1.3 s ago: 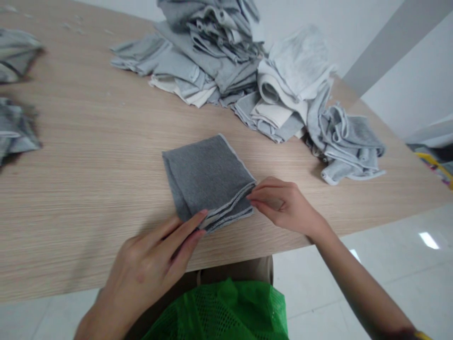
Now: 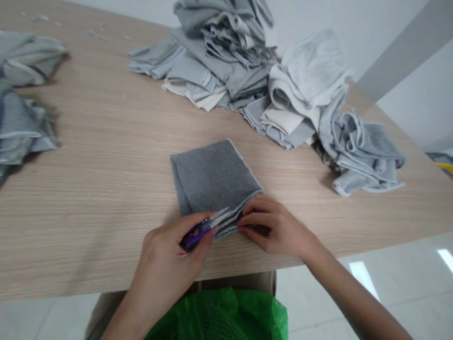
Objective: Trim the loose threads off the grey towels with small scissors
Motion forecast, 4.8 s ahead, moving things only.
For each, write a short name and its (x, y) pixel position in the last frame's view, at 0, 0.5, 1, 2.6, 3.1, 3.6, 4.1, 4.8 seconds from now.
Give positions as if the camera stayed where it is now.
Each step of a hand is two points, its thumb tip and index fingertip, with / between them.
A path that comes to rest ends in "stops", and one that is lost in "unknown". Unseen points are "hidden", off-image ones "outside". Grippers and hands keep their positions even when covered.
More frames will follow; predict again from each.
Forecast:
right hand: (243, 230)/(237, 233) (232, 232)/(225, 231) (234, 231)/(230, 237) (251, 229)/(247, 231) (253, 231)/(247, 231) (256, 233)/(249, 232) (256, 232)/(248, 234) (264, 234)/(259, 235)

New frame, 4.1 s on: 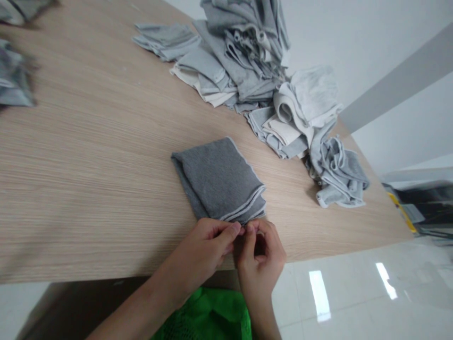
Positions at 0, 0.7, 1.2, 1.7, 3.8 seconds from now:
folded dark grey towel: (219, 182) (220, 185) (217, 190) (220, 187) (197, 200)
right hand: (252, 229)/(245, 230) (259, 231)/(254, 232) (255, 228)/(249, 234) (255, 230)/(249, 238) (257, 201)/(256, 207)

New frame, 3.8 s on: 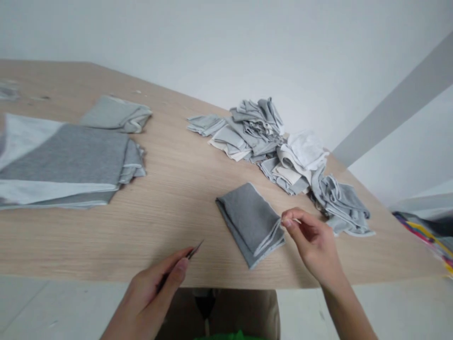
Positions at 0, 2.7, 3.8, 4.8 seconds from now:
small purple thread scissors: (185, 258) (191, 250) (234, 240) (228, 240)
left hand: (189, 262)/(195, 251) (212, 252)/(207, 237) (231, 241)/(238, 231) (224, 240)/(234, 230)
right hand: (283, 221)/(282, 226) (281, 218)/(272, 211) (287, 233)/(274, 223) (289, 244)/(276, 229)

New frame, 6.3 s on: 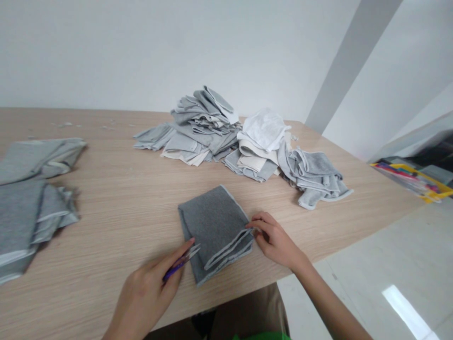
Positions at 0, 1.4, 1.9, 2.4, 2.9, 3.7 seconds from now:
small purple thread scissors: (181, 263) (160, 260) stops
left hand: (182, 264)/(193, 241) (174, 256)/(176, 242) (175, 257)/(177, 243) stops
right hand: (262, 236)/(244, 230) (266, 226)/(256, 226) (264, 231)/(255, 231) (255, 249)/(253, 249) (257, 245)/(254, 250) (266, 242)/(266, 249)

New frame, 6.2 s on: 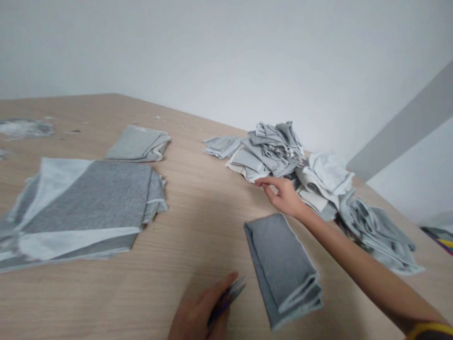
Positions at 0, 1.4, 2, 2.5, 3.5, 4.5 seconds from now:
folded dark grey towel: (282, 266) (278, 258) (279, 257) (279, 255) stops
small purple thread scissors: (227, 298) (296, 321) (300, 325) (300, 325) (301, 324) (301, 304)
left hand: (220, 304)/(235, 277) (289, 314)/(297, 302) (296, 319)/(302, 305) (295, 320)/(300, 304) (293, 318)/(304, 305) (301, 305)/(298, 290)
right hand: (266, 188)/(254, 186) (332, 309)/(329, 304) (336, 312)/(332, 312) (339, 311)/(339, 314) (336, 301)/(331, 302) (335, 296)/(324, 287)

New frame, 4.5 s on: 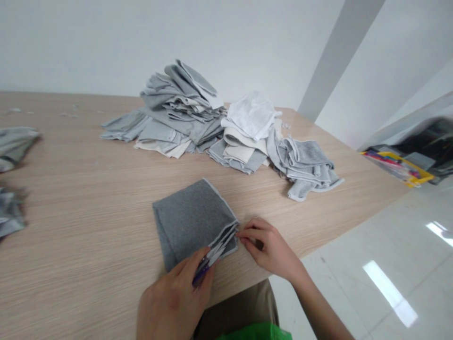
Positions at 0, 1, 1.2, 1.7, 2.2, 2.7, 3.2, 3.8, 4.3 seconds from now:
small purple thread scissors: (208, 263) (215, 252) (215, 252) (214, 261) (212, 270) (213, 273) (213, 276) (200, 290) (182, 285)
left hand: (207, 264)/(207, 251) (208, 253)/(211, 245) (208, 255)/(211, 247) (209, 261)/(216, 249) (205, 269)/(214, 255) (205, 272)/(216, 257) (204, 275)/(216, 258) (196, 286)/(204, 264) (185, 292)/(188, 265)
right hand: (244, 241)/(231, 238) (245, 241)/(234, 242) (245, 245)/(233, 246) (253, 237)/(244, 238) (250, 238)/(242, 239) (250, 239)/(242, 239) (249, 238)/(242, 238) (248, 237)/(241, 238) (217, 249)/(210, 245)

